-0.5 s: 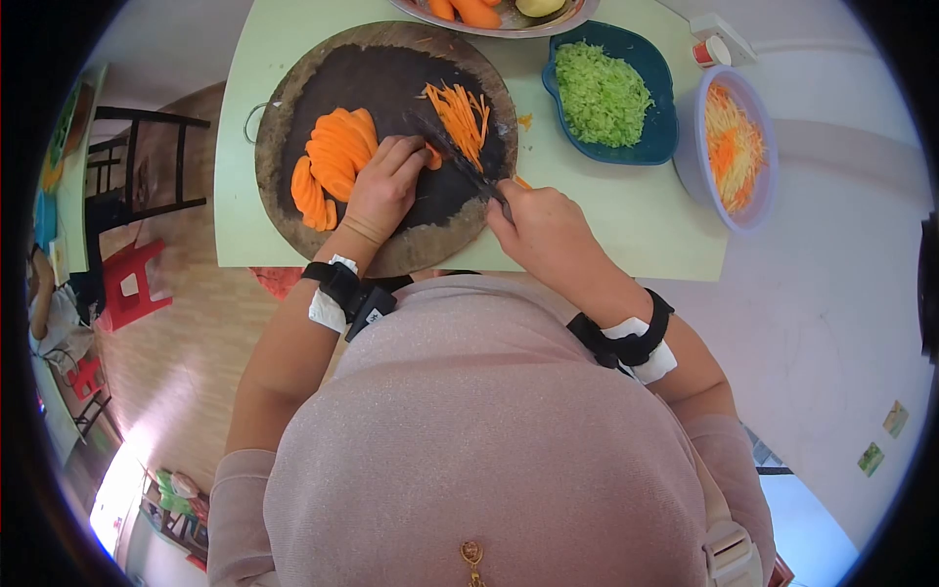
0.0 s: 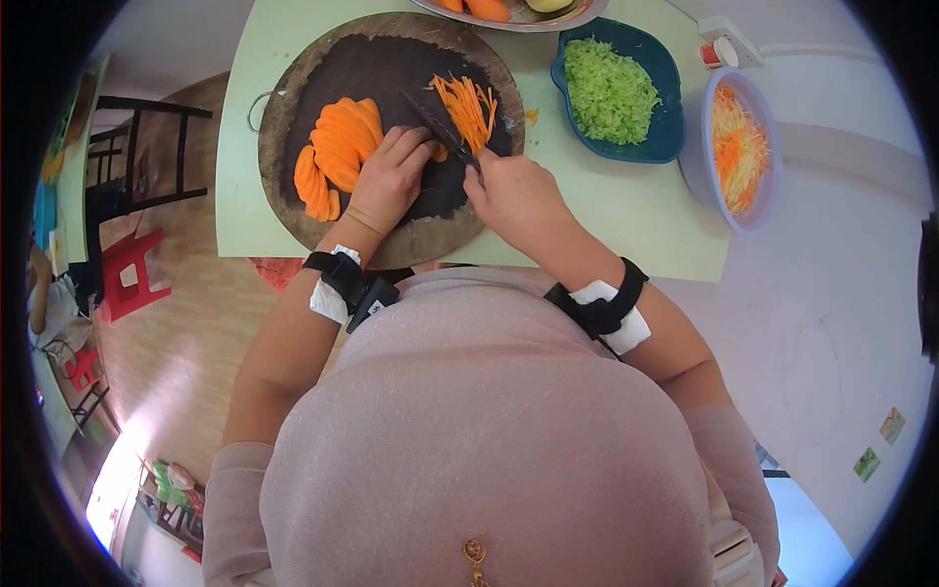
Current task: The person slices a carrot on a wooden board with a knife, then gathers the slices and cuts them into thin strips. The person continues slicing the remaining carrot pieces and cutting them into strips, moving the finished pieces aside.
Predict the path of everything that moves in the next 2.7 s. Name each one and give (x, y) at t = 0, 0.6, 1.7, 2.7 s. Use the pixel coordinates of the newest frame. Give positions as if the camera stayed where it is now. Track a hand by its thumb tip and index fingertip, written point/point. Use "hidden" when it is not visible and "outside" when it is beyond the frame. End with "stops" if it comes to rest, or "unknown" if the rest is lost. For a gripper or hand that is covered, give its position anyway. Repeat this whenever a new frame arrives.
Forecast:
dark kitchen knife: (446, 135) (460, 149) stops
right hand: (475, 176)/(489, 180) (490, 190)/(506, 195) stops

